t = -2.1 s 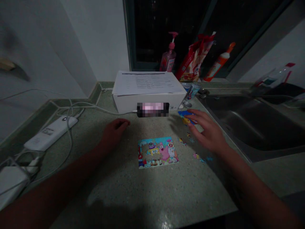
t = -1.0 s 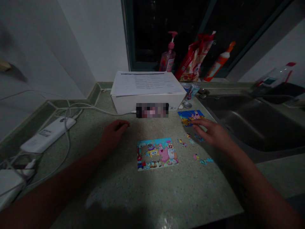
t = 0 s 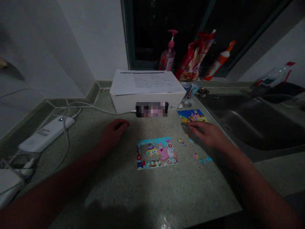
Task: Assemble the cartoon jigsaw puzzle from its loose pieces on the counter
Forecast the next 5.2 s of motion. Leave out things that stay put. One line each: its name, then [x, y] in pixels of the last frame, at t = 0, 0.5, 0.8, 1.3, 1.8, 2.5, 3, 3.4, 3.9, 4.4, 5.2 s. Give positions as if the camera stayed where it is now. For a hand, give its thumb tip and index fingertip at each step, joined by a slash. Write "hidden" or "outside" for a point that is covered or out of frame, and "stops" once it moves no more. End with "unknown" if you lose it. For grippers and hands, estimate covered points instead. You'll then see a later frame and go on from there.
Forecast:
right hand: [190, 128]/[184, 127] [188, 129]/[184, 128] [189, 129]/[184, 128] [189, 129]/[185, 128] [196, 129]/[189, 126] [191, 134]/[182, 130] [190, 135]/[182, 130] [190, 134]/[182, 130] [192, 133]/[184, 130] [191, 135]/[183, 130] [188, 134]/[180, 128]

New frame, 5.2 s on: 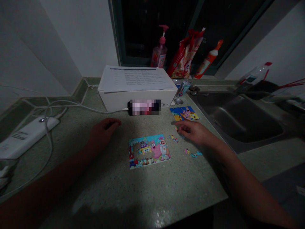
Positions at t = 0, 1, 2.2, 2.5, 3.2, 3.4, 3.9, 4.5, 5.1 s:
yellow cartoon jigsaw piece: [176, 129] [176, 129] [177, 129] [179, 130] [152, 143] [150, 147] [148, 154] stops
right hand: [180, 131]/[172, 126] [177, 131]/[173, 128] [178, 132]/[174, 128] [178, 131]/[177, 131] [149, 146]/[150, 145] [148, 149]/[149, 149] [148, 153]/[148, 153] stops

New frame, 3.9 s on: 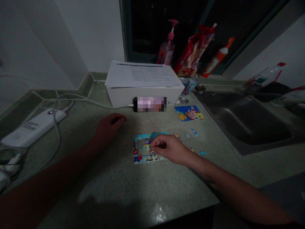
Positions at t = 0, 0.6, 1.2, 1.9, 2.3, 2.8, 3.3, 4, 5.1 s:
right hand: [151, 149]/[152, 150] [151, 151]/[151, 152] [152, 150]/[151, 151] [153, 151]/[149, 147] [153, 153]/[149, 151] [153, 151]/[150, 152] [153, 153]/[150, 152] [154, 150]/[151, 153] [191, 122]/[188, 123]

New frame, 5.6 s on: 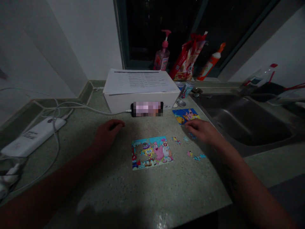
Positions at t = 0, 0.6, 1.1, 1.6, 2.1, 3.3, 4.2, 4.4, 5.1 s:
yellow and blue jigsaw piece: [174, 139] [174, 139] [174, 138] [175, 138] [175, 138] [150, 150] [148, 156] stops
right hand: [187, 126]/[183, 127] [178, 134]/[175, 134] [175, 141]/[172, 139] [176, 141]/[173, 139] [176, 141]/[174, 139] [151, 151]/[150, 151] [149, 156]/[147, 158] stops

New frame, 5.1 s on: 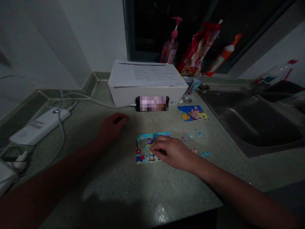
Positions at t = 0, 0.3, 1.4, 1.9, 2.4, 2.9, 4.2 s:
pink and yellow jigsaw piece: [194, 151] [194, 151] [194, 151] [194, 151] [194, 150] [192, 150] [159, 138]
left hand: [126, 119]/[128, 120] [126, 119]/[128, 120] [130, 123]/[131, 123] [132, 125]/[132, 124] [131, 125]/[133, 124] [131, 125]/[133, 125] [156, 139]/[155, 139]
right hand: [154, 151]/[151, 155] [157, 147]/[154, 150] [204, 118]/[202, 121] [196, 129]/[197, 131] [194, 154]/[195, 152] [191, 152]/[193, 151] [158, 141]/[160, 141]

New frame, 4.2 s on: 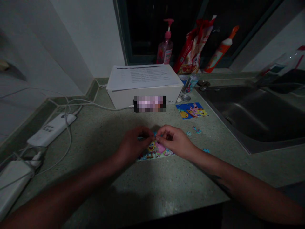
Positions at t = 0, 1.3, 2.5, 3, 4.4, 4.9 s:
pink and yellow jigsaw piece: [155, 136] [152, 141] hidden hidden hidden [144, 151]
left hand: [153, 137]/[151, 137] [152, 138]/[156, 138] [154, 148]/[157, 149] [154, 150]/[157, 152] [154, 154]/[161, 155] [126, 115]/[129, 122]
right hand: [155, 139]/[157, 139] [155, 139]/[160, 141] [165, 134]/[162, 136] [165, 135]/[161, 136] [164, 135]/[161, 137] [176, 122]/[173, 123]

